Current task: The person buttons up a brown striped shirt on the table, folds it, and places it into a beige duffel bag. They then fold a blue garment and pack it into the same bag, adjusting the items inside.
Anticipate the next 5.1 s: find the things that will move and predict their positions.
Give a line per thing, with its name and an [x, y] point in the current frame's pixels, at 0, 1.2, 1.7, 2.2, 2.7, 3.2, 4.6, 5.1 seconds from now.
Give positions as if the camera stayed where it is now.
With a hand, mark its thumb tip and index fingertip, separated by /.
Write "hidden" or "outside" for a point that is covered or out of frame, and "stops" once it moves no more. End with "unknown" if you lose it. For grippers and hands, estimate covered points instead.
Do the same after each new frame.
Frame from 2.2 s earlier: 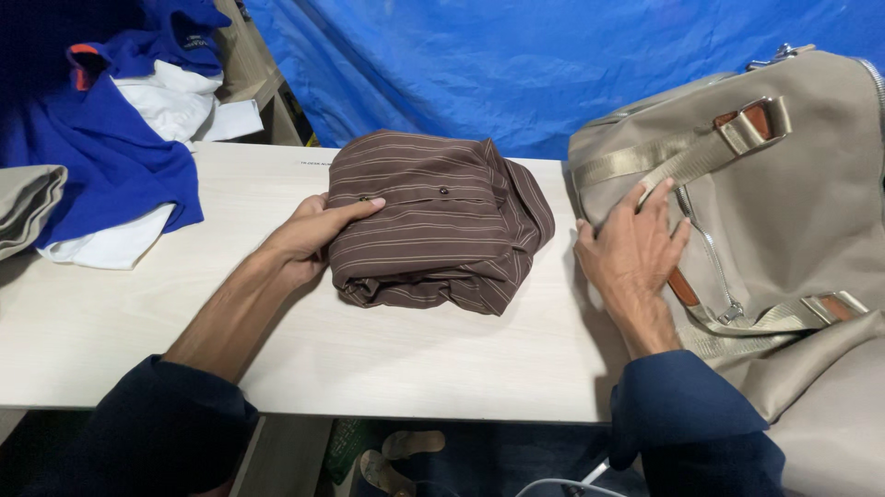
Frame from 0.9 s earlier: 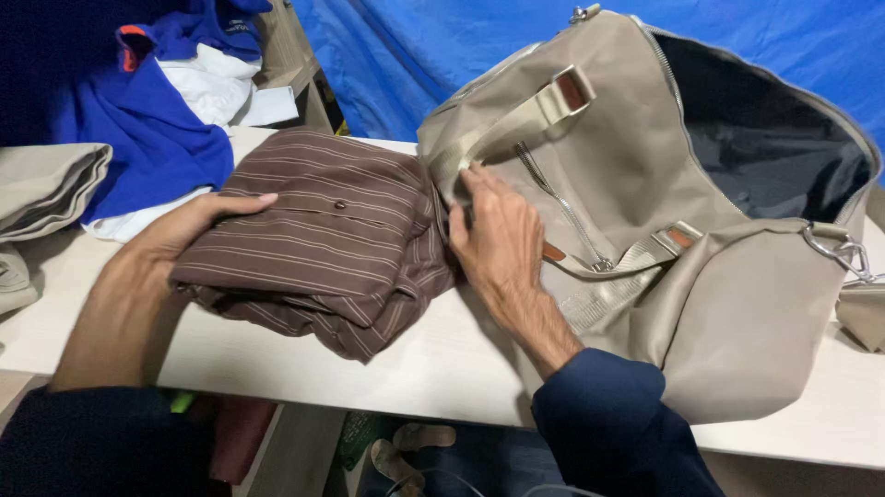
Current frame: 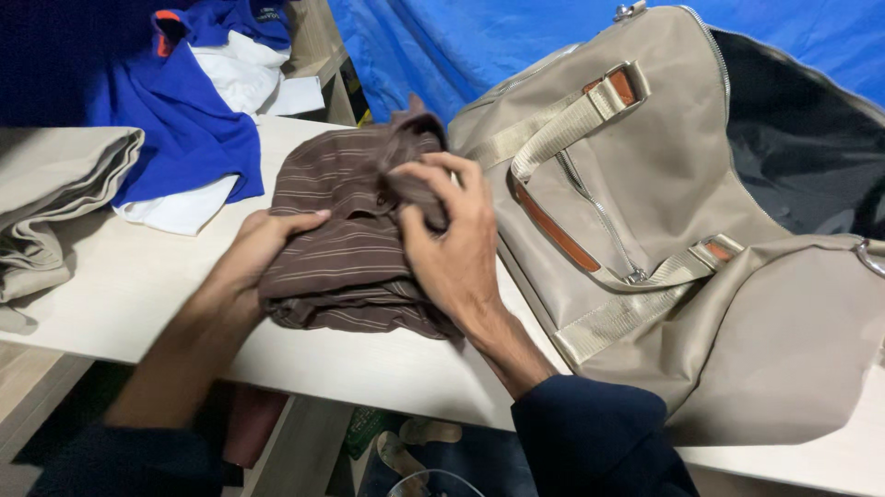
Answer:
brown striped shirt: [357, 232] [538, 182] [678, 155] [649, 166] [559, 233] [638, 246] [627, 131] [650, 123]
beige duffel bag: [678, 228] [678, 228] [668, 303] [657, 284] [712, 276] [574, 99] [670, 253] [662, 257]
left hand: [322, 214]/[330, 220] [458, 93]/[545, 95] [559, 208]/[548, 142] [531, 186]/[532, 177] [571, 69]/[565, 62] [547, 176]/[568, 105] [601, 110]/[586, 105] [631, 219]/[646, 149]
right hand: [405, 214]/[405, 180] [533, 186]/[521, 174] [729, 158]/[699, 162] [702, 153]/[681, 166] [613, 213]/[610, 228] [730, 194]/[694, 211] [663, 176]/[672, 162] [655, 183]/[678, 104]

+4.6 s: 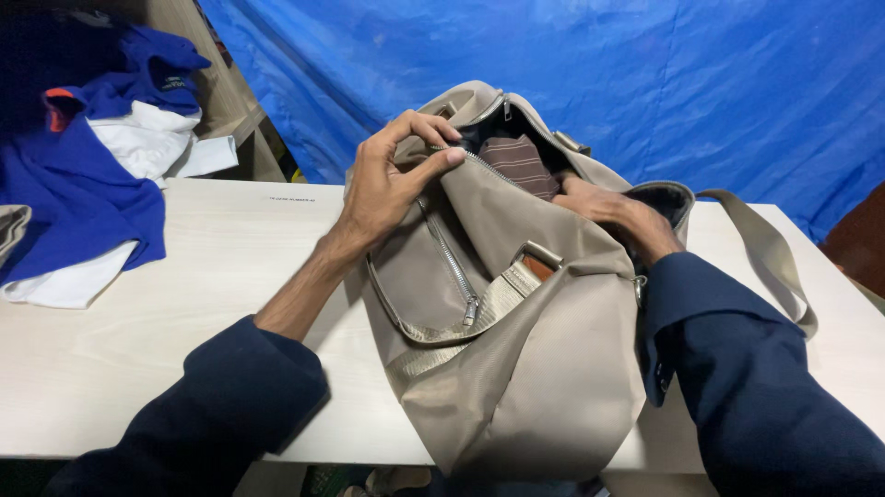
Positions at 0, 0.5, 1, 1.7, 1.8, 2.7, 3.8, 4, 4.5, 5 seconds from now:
beige duffel bag: [519, 276] [529, 279] [516, 270] [508, 266] [510, 265] [557, 271] [650, 252] [657, 259] [609, 260] [609, 260]
blue polo shirt: [69, 179] [69, 179] [69, 179] [69, 179] [69, 179] [69, 179] [69, 179] [69, 179] [64, 186] [48, 161]
left hand: [459, 157]/[445, 154] [505, 247]/[512, 185] [471, 176]/[489, 160] [402, 153]/[371, 103] [416, 171]/[378, 133] [420, 214]/[402, 209] [448, 237]/[455, 228] [386, 239]/[393, 227] [174, 233]/[113, 211] [103, 173]/[129, 207]
right hand: [553, 202]/[562, 189] [532, 212]/[547, 141] [541, 224]/[531, 221] [544, 242]/[531, 241] [541, 261]/[532, 267] [535, 194]/[563, 83] [467, 255]/[493, 207] [462, 258]/[489, 205] [358, 307]/[385, 271] [371, 283]/[387, 269]

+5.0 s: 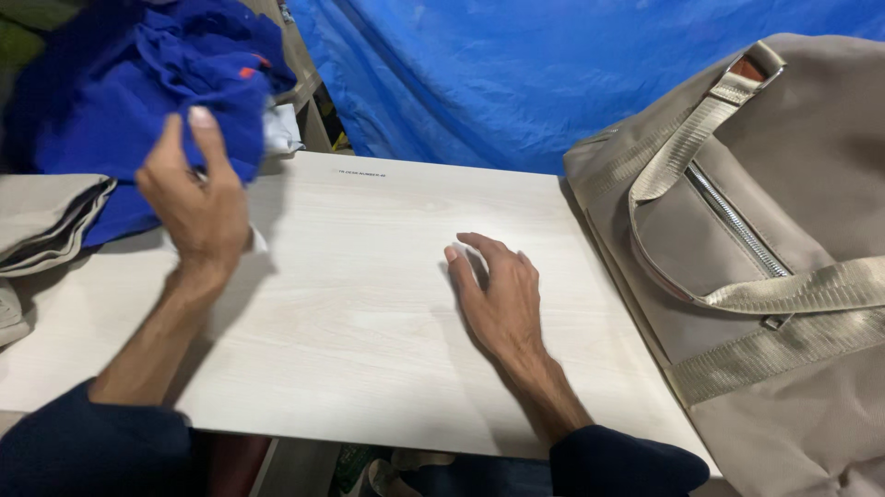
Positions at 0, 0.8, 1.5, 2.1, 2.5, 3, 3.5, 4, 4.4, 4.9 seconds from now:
blue polo shirt: [159, 97] [394, 261] [417, 284] [462, 298] [449, 300] [431, 320] [434, 330] [403, 290] [405, 290] [408, 302]
white long-sleeved shirt: [277, 131] [277, 131] [277, 131] [277, 131] [267, 139] [240, 167] [256, 171] stops
left hand: [198, 116]/[216, 156] [387, 199]/[387, 184] [417, 246]/[421, 219] [424, 254]/[443, 236] [319, 229]/[295, 268] [296, 207]/[290, 196] [440, 232]/[448, 222] [299, 175]/[294, 165] [109, 165]/[120, 167] [337, 241]/[339, 186]
right hand: [451, 258]/[462, 244] [467, 261]/[448, 245] [507, 201]/[481, 236] [548, 233]/[536, 240] [604, 207]/[570, 205] [519, 186]/[507, 189] [480, 183]/[455, 164] [505, 254]/[519, 241] [667, 218]/[665, 216] [507, 235]/[518, 191]

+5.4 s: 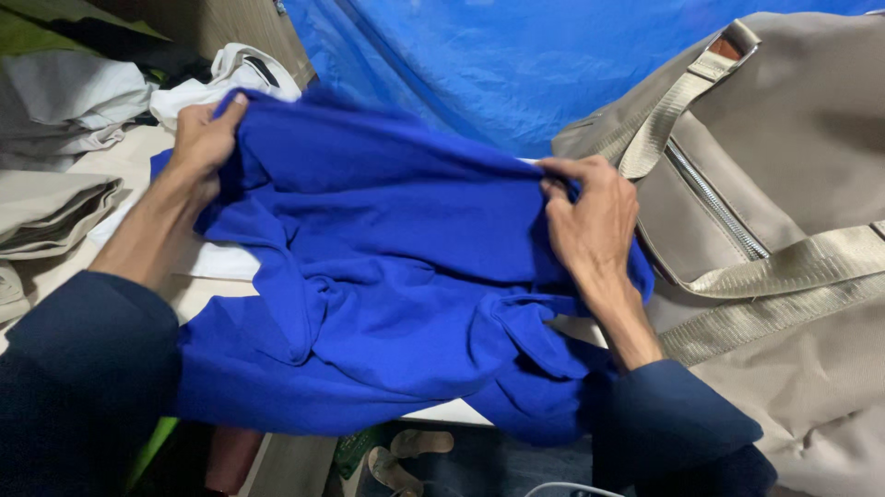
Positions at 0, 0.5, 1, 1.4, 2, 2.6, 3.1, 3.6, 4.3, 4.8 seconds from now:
blue polo shirt: [394, 269] [387, 273] [403, 275] [421, 281] [419, 275] [430, 280] [412, 269] [409, 272] [418, 259] [416, 269]
white long-sleeved shirt: [214, 90] [214, 90] [220, 118] [203, 162] [200, 155] [175, 164] stops
left hand: [246, 98]/[260, 106] [249, 240]/[238, 234] [221, 220]/[212, 211] [202, 227]/[166, 203] [113, 214]/[117, 197] [399, 253]/[377, 253] [239, 153]/[265, 154] [251, 154]/[277, 173] [212, 129]/[213, 102] [221, 145]/[234, 159]
right hand: [550, 182]/[546, 160] [454, 262]/[472, 221] [545, 213]/[549, 203] [572, 223]/[581, 223] [546, 233]/[570, 217] [498, 294]/[513, 264] [517, 276]/[568, 318] [578, 191]/[580, 186] [637, 155]/[644, 134] [571, 205]/[588, 239]

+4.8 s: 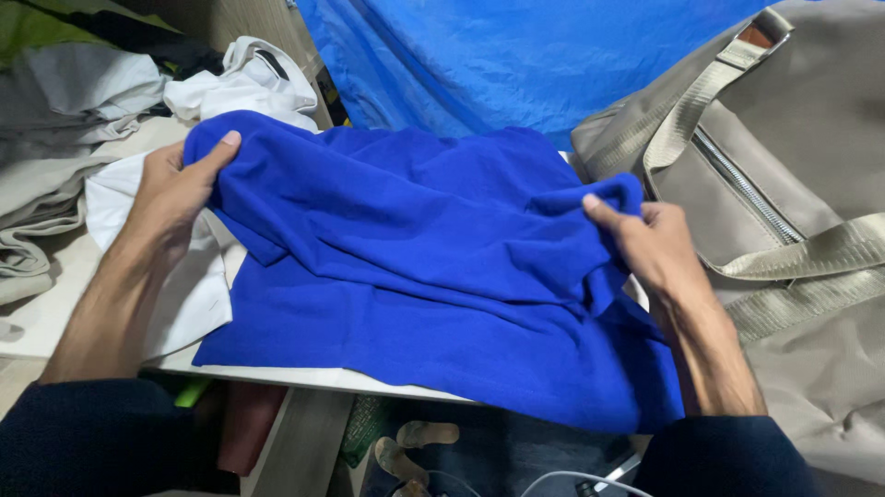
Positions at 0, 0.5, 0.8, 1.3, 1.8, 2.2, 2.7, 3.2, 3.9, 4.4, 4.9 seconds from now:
blue polo shirt: [429, 262] [434, 249] [443, 237] [426, 288] [421, 279] [405, 284] [391, 291] [389, 283] [408, 54] [413, 235] [404, 235]
left hand: [234, 136]/[246, 151] [284, 154]/[244, 96] [285, 134]/[210, 87] [304, 142]/[275, 100] [333, 196]/[288, 145] [317, 226]/[277, 194] [283, 206]/[265, 210] [270, 217]/[243, 221] [151, 38]/[193, 36] [219, 208]/[202, 216] [245, 174]/[238, 187]
right hand: [586, 198]/[602, 233] [574, 170]/[588, 142] [607, 141]/[654, 120] [553, 156]/[614, 132] [500, 236]/[547, 188] [488, 256]/[552, 209] [526, 254]/[545, 207] [550, 247]/[588, 223] [643, 102]/[656, 75] [583, 234]/[627, 212] [541, 226]/[558, 190]

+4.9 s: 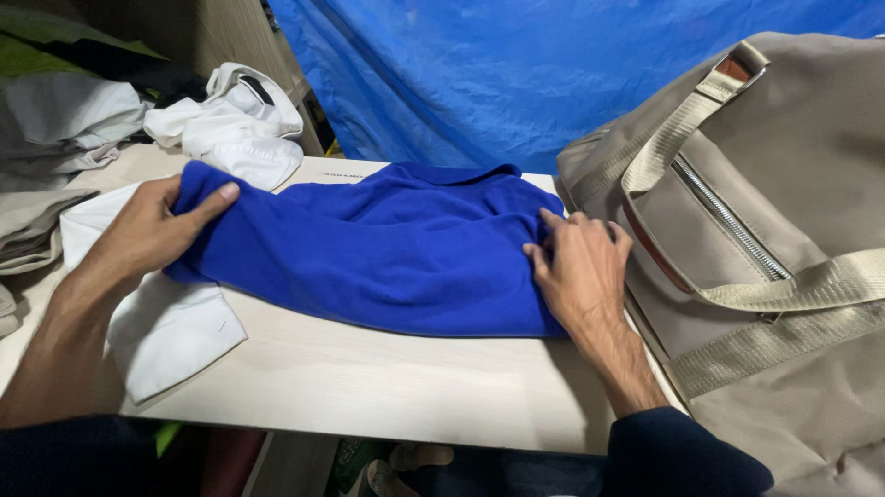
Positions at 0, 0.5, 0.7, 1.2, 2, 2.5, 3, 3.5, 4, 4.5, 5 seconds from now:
blue polo shirt: [394, 255] [407, 207] [401, 225] [409, 232] [446, 229] [480, 236] [490, 239] [491, 237] [442, 234] [484, 238] [484, 250]
left hand: [232, 194]/[225, 206] [257, 142]/[248, 136] [294, 163]/[253, 131] [378, 229]/[365, 197] [370, 218]/[374, 180] [437, 249]/[441, 188] [482, 269]/[474, 218] [481, 266]/[471, 219] [398, 172]/[407, 178] [415, 217]/[378, 194] [413, 208]/[426, 216]
right hand: [532, 247]/[549, 211] [598, 149]/[602, 133] [501, 191]/[516, 165] [434, 246]/[469, 208] [483, 180]/[482, 163] [454, 216]/[466, 182] [551, 225]/[545, 212] [565, 247]/[597, 218] [443, 255]/[428, 211] [567, 256]/[611, 195] [466, 241]/[552, 213]

